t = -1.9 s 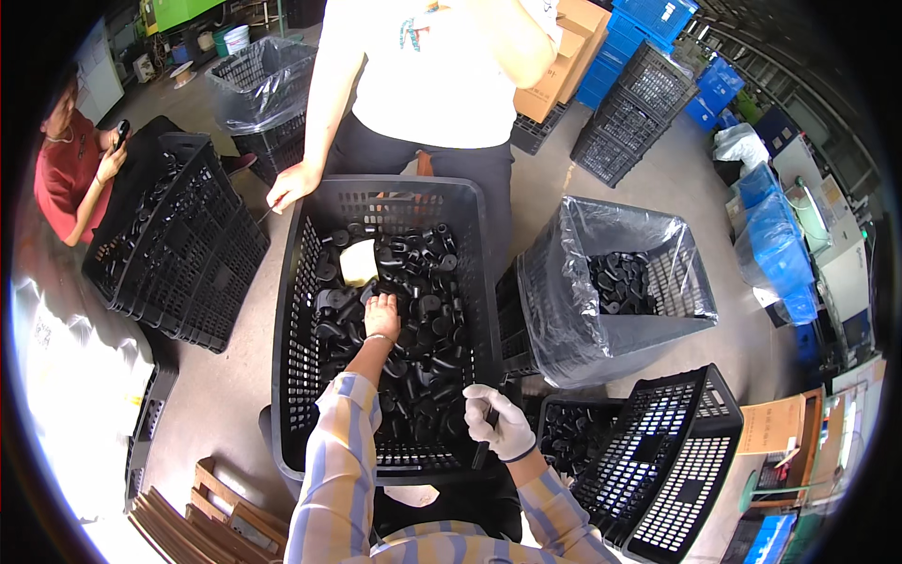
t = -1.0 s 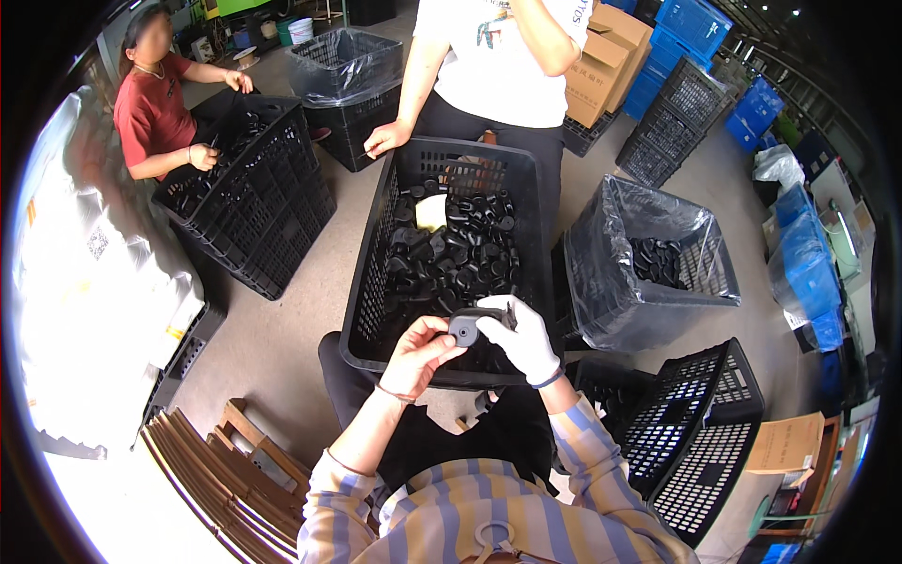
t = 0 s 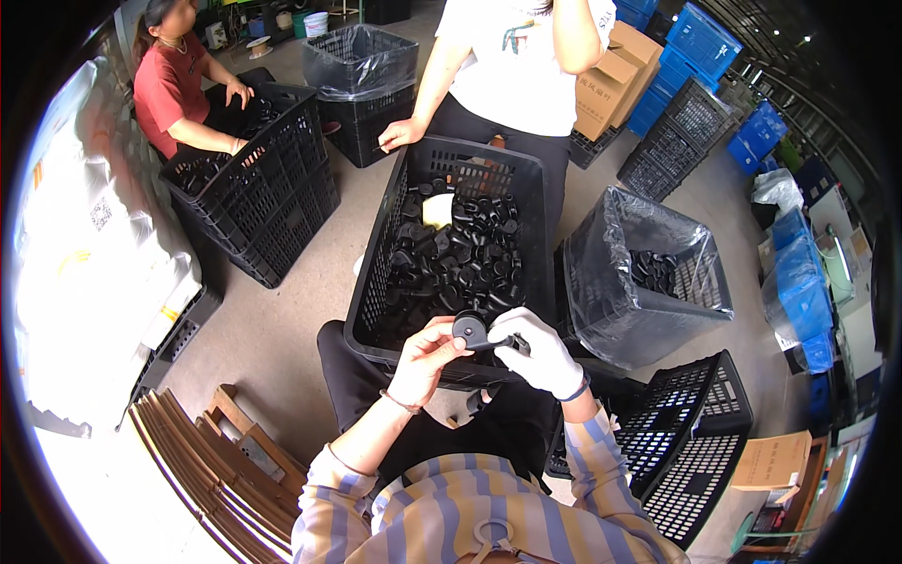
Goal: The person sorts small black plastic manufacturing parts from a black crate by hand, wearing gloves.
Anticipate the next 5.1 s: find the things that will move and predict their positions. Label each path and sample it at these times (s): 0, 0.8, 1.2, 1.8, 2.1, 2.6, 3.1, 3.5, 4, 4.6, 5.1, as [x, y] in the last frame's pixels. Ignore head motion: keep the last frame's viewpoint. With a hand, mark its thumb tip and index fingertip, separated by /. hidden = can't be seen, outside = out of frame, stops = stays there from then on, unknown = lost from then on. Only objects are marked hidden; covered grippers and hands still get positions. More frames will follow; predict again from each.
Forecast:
black plastic caster housing: [476, 334] [480, 335] [469, 330] [587, 281] hidden hidden hidden hidden hidden hidden hidden
black plastic caster housing: hidden hidden hidden hidden hidden hidden [456, 307] [469, 327] [479, 322] [476, 335] [464, 327]
black-handled trimming knife: [520, 344] [519, 337] [522, 333] [576, 338] [562, 337] [518, 330] [517, 324] [505, 310] [521, 313] [521, 342] [517, 364]
left hand: [459, 342]/[465, 324] [466, 355]/[462, 322] [459, 334]/[452, 315] [432, 341]/[431, 331] [440, 327]/[439, 321] [439, 352]/[445, 352] [464, 295]/[456, 295] [463, 310]/[458, 299] [464, 343]/[465, 329] [458, 342]/[465, 328] [463, 347]/[459, 319]
right hand: [502, 352]/[499, 333] [498, 343]/[497, 321] [498, 339]/[493, 320] [608, 288]/[584, 286] [585, 285]/[563, 280] [525, 295]/[506, 293] [515, 295]/[498, 292] [480, 314]/[478, 312] [495, 313]/[494, 306] [500, 350]/[498, 334] [537, 315]/[498, 319]

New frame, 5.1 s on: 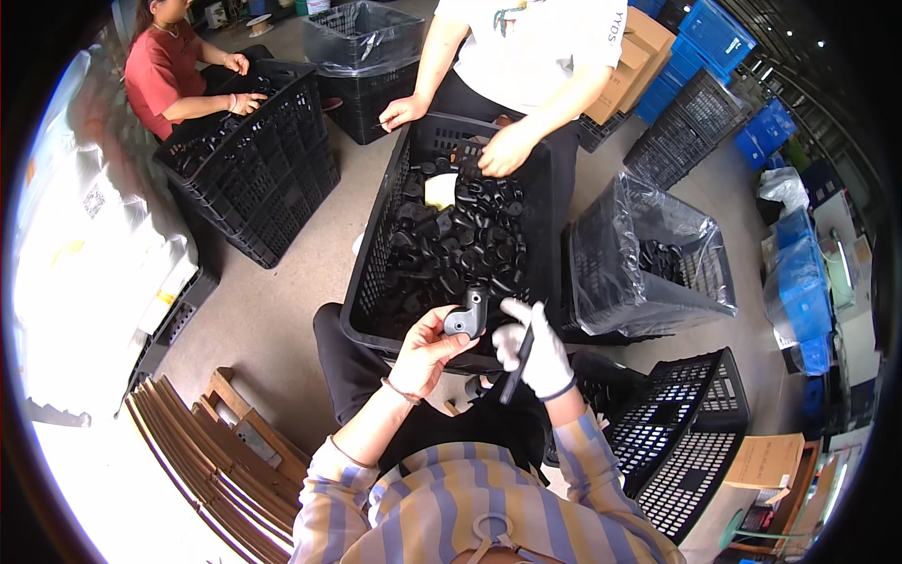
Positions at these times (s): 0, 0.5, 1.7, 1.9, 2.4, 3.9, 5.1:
black plastic caster housing: [468, 316] [454, 301] [458, 320] [459, 318] [456, 319] [486, 367] [463, 330]
black-handled trimming knife: [521, 355] [501, 390] [485, 330] [485, 328] [481, 329] hidden [498, 306]
left hand: [466, 337]/[462, 307] [445, 322]/[449, 292] [466, 350]/[448, 301] [469, 349]/[449, 300] [467, 352]/[447, 304] [477, 393]/[491, 344] [458, 349]/[457, 337]
right hand: [544, 305]/[502, 306] [505, 400]/[492, 396] [490, 338]/[489, 322] [490, 337]/[489, 321] [488, 340]/[488, 322] [493, 368]/[503, 386] [478, 315]/[484, 322]

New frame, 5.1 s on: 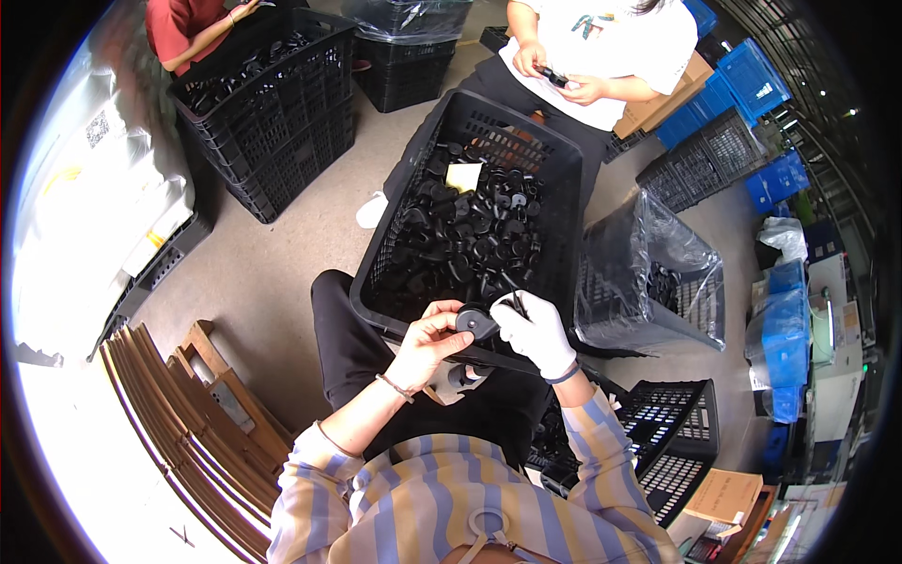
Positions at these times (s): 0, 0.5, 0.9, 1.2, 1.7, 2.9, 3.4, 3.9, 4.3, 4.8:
black plastic caster housing: [479, 321] [537, 296] hidden hidden hidden hidden hidden hidden hidden hidden
black plastic caster housing: hidden hidden hidden hidden hidden [500, 279] [495, 291] [500, 314] [505, 339] [486, 308]
black-handled trimming knife: [519, 303] [543, 320] [558, 330] [535, 308] [537, 308] [531, 298] [536, 299] [542, 323] [545, 330] [528, 322]
left hand: [472, 340]/[472, 328] [429, 303]/[432, 311] [442, 281]/[442, 278] [431, 310]/[440, 304] [425, 309]/[435, 300] [480, 280]/[482, 275] [473, 303]/[478, 295] [478, 318]/[489, 305] [477, 310]/[496, 310] [468, 312]/[491, 295]
right hand: [497, 309]/[500, 316] [564, 298]/[553, 305] [577, 286]/[554, 282] [543, 278]/[521, 276] [543, 282]/[521, 279] [516, 286]/[506, 276] [521, 295]/[510, 287] [520, 320]/[520, 304] [523, 342]/[518, 323] [539, 334]/[540, 325]

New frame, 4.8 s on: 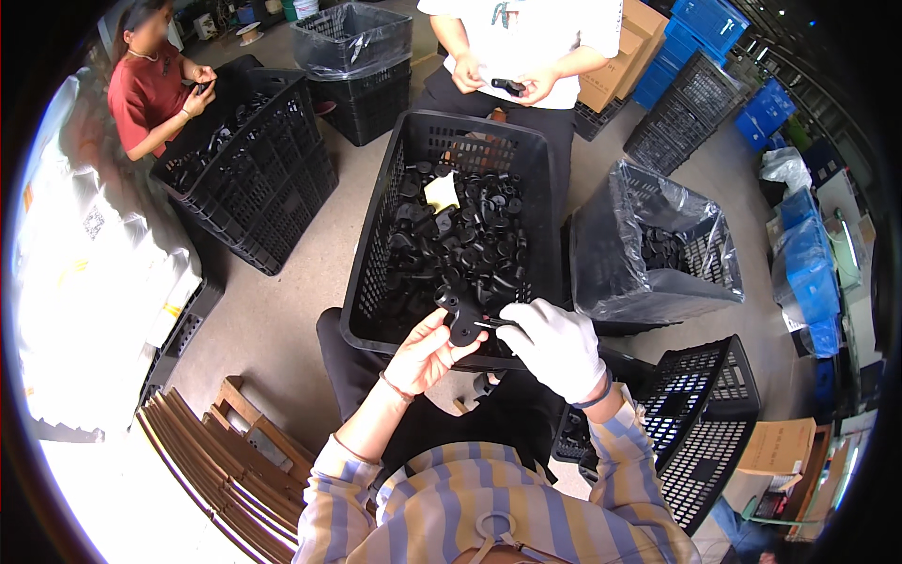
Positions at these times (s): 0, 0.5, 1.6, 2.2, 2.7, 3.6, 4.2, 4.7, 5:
black plastic caster housing: [461, 317] [455, 316] [474, 328] [490, 353] [496, 369] [479, 331] [479, 344] hidden hidden
black-handled trimming knife: [500, 323] [487, 329] [501, 337] [532, 335] [520, 321] [501, 298] [553, 317] [588, 330] [536, 311]
left hand: [443, 326]/[465, 304] [472, 345]/[455, 299] [493, 352]/[468, 312] [496, 382]/[485, 331] [499, 394]/[500, 340] [455, 348]/[456, 334] [473, 359]/[461, 358] [432, 308]/[430, 306] [420, 344]/[429, 335]
right hand: [514, 332]/[513, 324] [503, 337]/[507, 325] [510, 343]/[509, 324] [509, 348]/[524, 357] [507, 363]/[537, 367] [479, 321]/[479, 309] [479, 338]/[482, 326] [614, 277]/[578, 270] [535, 288]/[512, 286]

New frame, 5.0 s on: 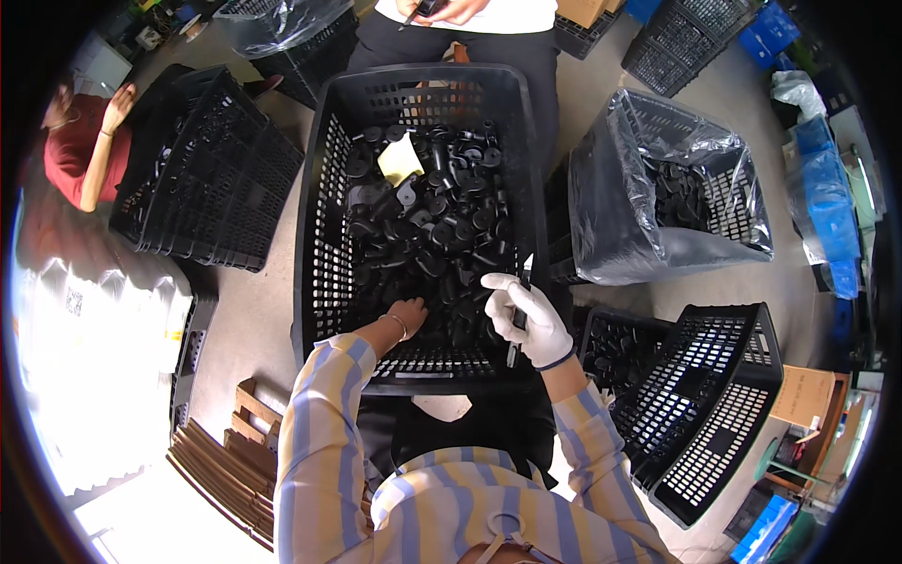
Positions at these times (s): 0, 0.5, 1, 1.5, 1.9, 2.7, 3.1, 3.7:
black plastic caster housing: hidden hidden [437, 300] [424, 341] [432, 379] [407, 369] [421, 380] [437, 375]
black-handled trimming knife: [519, 313] [515, 304] [474, 298] [472, 330] [461, 346] [442, 379] [451, 379] [463, 372]
left hand: [411, 326]/[420, 313] [419, 315]/[423, 311] [427, 313]/[426, 281] [416, 366]/[411, 347] [395, 369]/[434, 368] [391, 364]/[403, 368] [414, 358]/[417, 366] [426, 354]/[428, 359]
right hand: [516, 284]/[487, 282] [514, 273]/[485, 272] [445, 314]/[439, 290] [439, 348]/[429, 326] [439, 375]/[428, 346] [465, 384]/[457, 374] [469, 382]/[464, 372] [474, 373]/[467, 364]

